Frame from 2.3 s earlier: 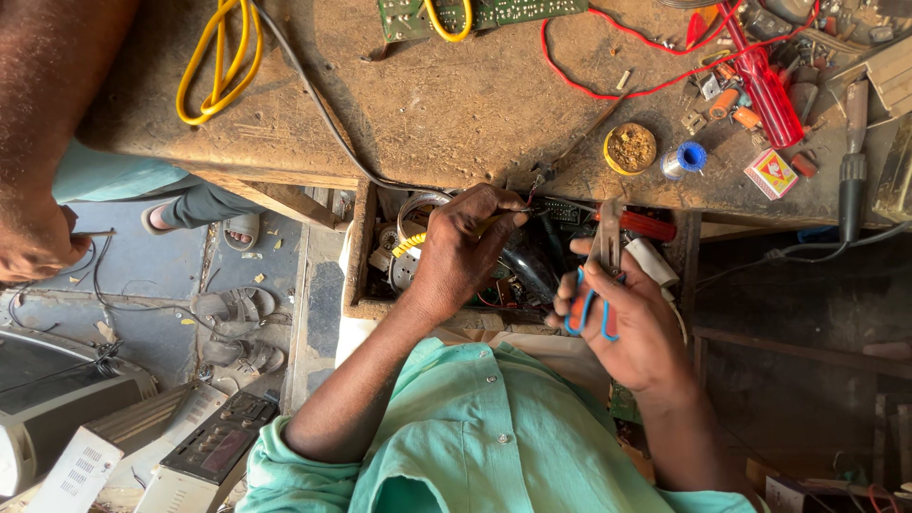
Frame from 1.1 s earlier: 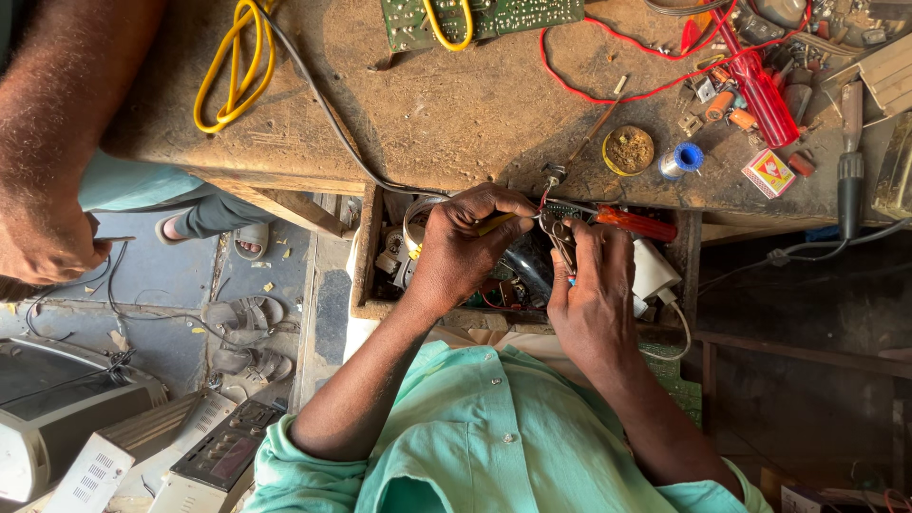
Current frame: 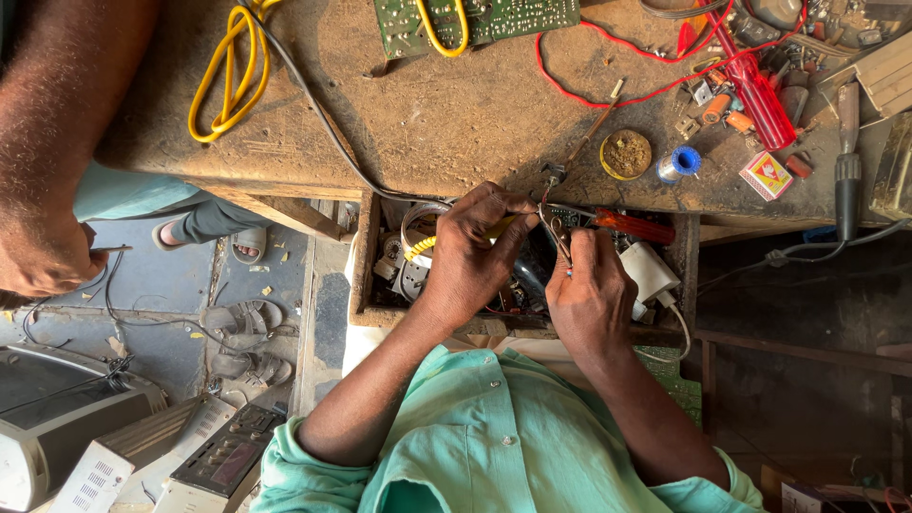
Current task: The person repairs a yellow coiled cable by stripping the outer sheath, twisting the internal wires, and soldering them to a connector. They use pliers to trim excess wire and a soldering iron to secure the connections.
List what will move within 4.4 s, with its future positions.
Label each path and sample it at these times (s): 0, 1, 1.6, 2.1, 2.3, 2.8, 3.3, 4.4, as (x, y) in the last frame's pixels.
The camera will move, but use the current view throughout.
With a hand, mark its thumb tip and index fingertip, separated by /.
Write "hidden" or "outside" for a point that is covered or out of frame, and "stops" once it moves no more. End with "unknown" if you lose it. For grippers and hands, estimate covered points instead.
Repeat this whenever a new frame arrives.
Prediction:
yellow coiled cable: (422, 247) (439, 217) (416, 248) (416, 245) (416, 241) (419, 230) (416, 232) (412, 241)
blue-handled pliers: (561, 247) (618, 213) (607, 294) hidden hidden hidden hidden (600, 294)
left hand: (533, 222)/(531, 209) (551, 197)/(554, 175) (520, 221)/(515, 211) (524, 220)/(529, 203) (522, 220)/(530, 203) (524, 228)/(537, 207) (526, 226)/(532, 207) (521, 222)/(524, 212)
right hand: (563, 254)/(574, 239) (620, 205)/(633, 179) (600, 314)/(614, 279) (558, 225)/(563, 207) (547, 219)/(549, 205) (556, 222)/(550, 229) (557, 220)/(561, 211) (612, 183)/(655, 142)

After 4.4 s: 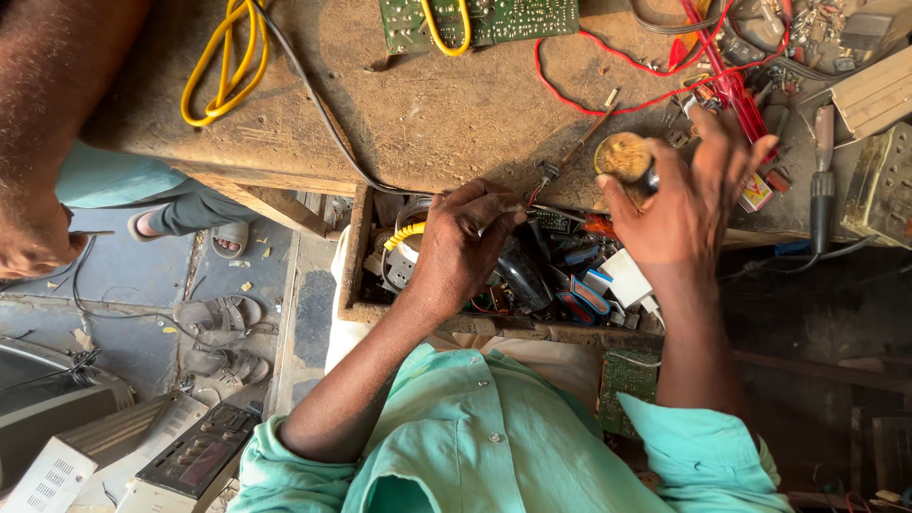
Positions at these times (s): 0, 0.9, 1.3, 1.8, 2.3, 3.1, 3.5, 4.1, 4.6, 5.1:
round yellow flux tin: (623, 158) (550, 231) (544, 234) (564, 224) (629, 149) stops
black-handled soldering iron: (822, 184) (822, 184) (822, 184) (822, 184) (822, 184) (857, 200) (819, 282) (786, 277) (782, 274) (786, 282)
left hand: (516, 218)/(520, 208) (524, 224)/(526, 210) (524, 225)/(527, 209) (521, 224)/(526, 211) (514, 214)/(516, 204) (505, 212)/(505, 200) (508, 209)/(508, 201) (508, 208)/(508, 202) (507, 210)/(507, 201) (498, 215)/(503, 196)
right hand: (603, 185)/(647, 147) (542, 252)/(574, 207) (534, 258)/(564, 216) (548, 242)/(591, 202) (632, 173)/(691, 138) (844, 233)/(869, 229) (832, 314)/(851, 298) (798, 309)/(815, 299) (795, 306)/(809, 295) (802, 307)/(816, 298)

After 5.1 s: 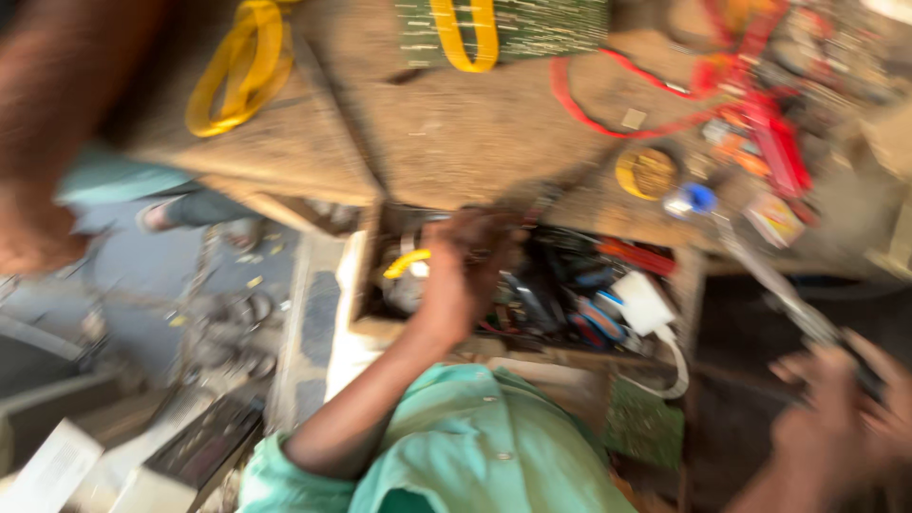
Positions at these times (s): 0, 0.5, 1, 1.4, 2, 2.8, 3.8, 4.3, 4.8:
black-handled soldering iron: (812, 322) (707, 324) (643, 302) (643, 301) (641, 298) (644, 292) (649, 288) stops
right hand: (826, 346)/(842, 338) (746, 345)/(751, 335) (668, 319)/(682, 306) (668, 319)/(682, 306) (666, 320)/(680, 310) (670, 315)/(679, 301) (683, 306)/(689, 295) (684, 298)/(691, 285) (680, 297)/(693, 281)

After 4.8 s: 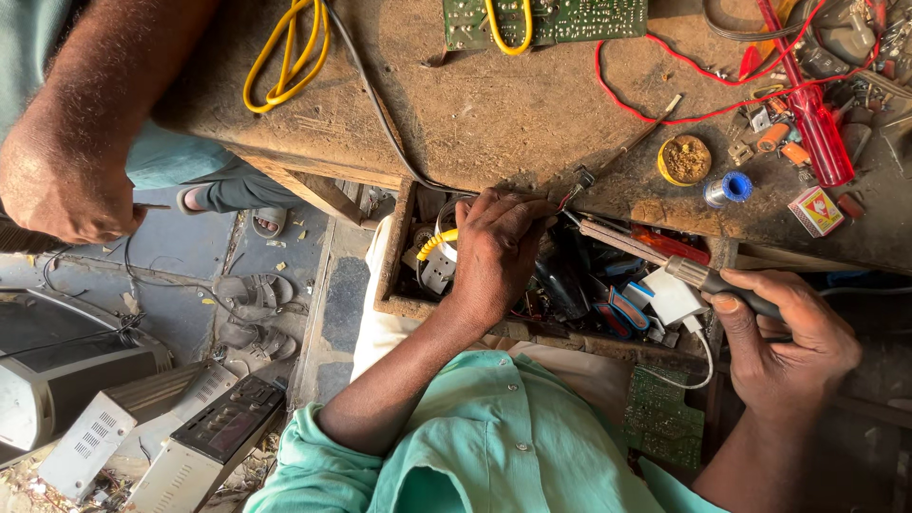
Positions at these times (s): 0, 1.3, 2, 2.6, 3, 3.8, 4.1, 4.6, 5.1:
black-handled soldering iron: (688, 272) (813, 308) outside outside outside stops
connector with thin metal rod: (606, 164) (606, 164) (606, 164) (606, 164) (606, 164) (589, 173) (589, 180) (590, 178) (589, 169)
left hand: (547, 225)/(554, 207) (545, 215)/(522, 220) (536, 207)/(534, 199) (539, 215)/(534, 207) (539, 221)/(539, 212) (545, 222)/(534, 200) (547, 218)/(536, 198) stops
right hand: (720, 291)/(735, 275) (838, 342)/(850, 331) outside (892, 256)/outside (770, 248)/(793, 237) (577, 194)/(559, 169) (578, 202)/(560, 177) stops

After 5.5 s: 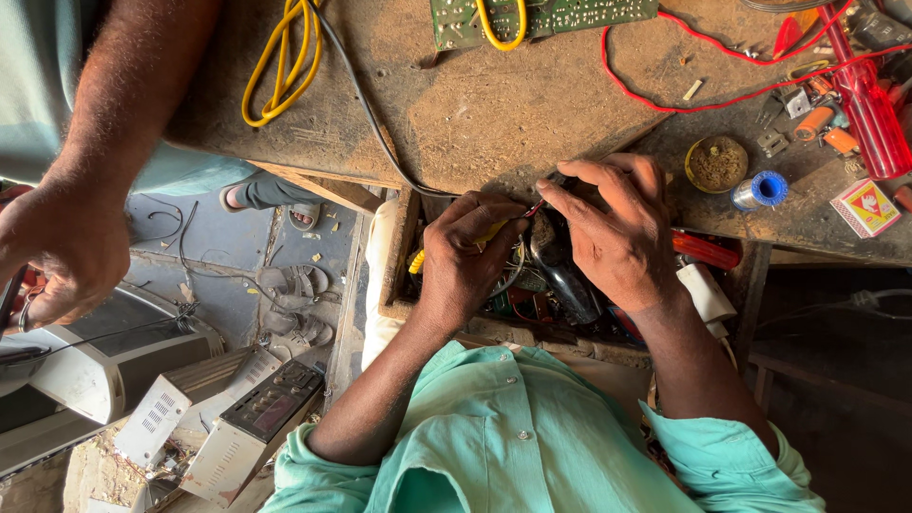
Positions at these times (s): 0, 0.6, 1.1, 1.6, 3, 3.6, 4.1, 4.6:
round yellow flux tin: (715, 164) (715, 164) (715, 164) (715, 164) (585, 236) (569, 251) (598, 237) hidden
connector with thin metal rod: (574, 170) (581, 170) (583, 168) (595, 160) (598, 173) stops
left hand: (523, 227)/(521, 207) (525, 226)/(525, 210) (528, 222)/(528, 200) (532, 225)/(534, 181) (543, 233)/(541, 195) (547, 234)/(548, 204) (547, 232)/(542, 201) (546, 230)/(540, 197)
right hand: (568, 204)/(541, 186) (561, 203)/(544, 187) (568, 201)/(548, 186) (573, 202)/(552, 173) (573, 252)/(614, 210) (562, 268)/(599, 227) (582, 257)/(635, 212) (610, 188)/(612, 158)

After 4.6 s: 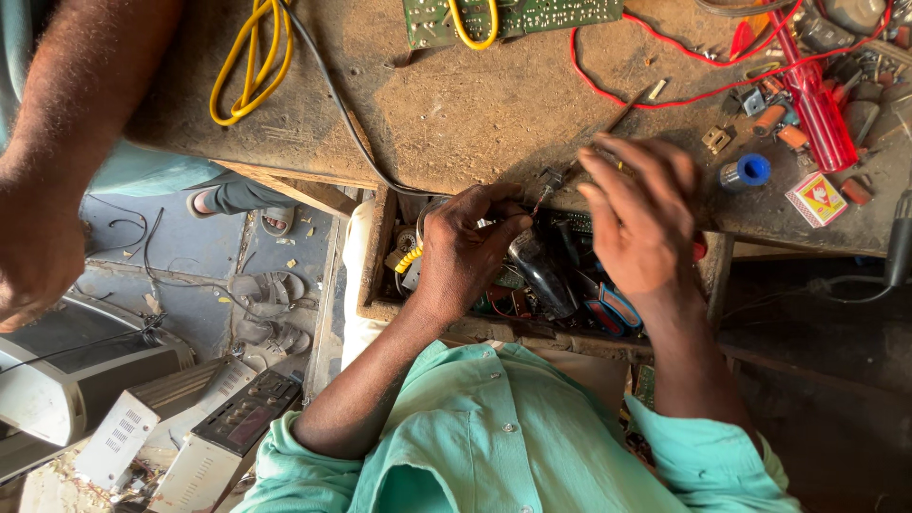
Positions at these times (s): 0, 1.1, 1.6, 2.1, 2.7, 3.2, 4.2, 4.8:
yellow coiled cable: (409, 259) (420, 251) (421, 252) (424, 253) (428, 252) (431, 251) (442, 259) (434, 263)
black-handled soldering iron: (902, 221) hidden hidden hidden hidden hidden hidden (682, 303)
connector with thin metal rod: (573, 165) (582, 159) (584, 156) (587, 151) (588, 149) (599, 159) stops
left hand: (525, 224)/(518, 191) (532, 216)/(542, 175) (531, 214)/(546, 180) (534, 212)/(547, 178) (537, 207)/(550, 177) (539, 209)/(551, 176) (553, 223)/(567, 190) (547, 225)/(561, 192)
right hand: (585, 181)/(586, 152) (588, 188)/(565, 162) (589, 186)/(568, 161) (587, 184)/(573, 157) (584, 185)/(572, 156) (612, 187)/(626, 153) (910, 379)/(911, 364) (709, 320)/(722, 316)

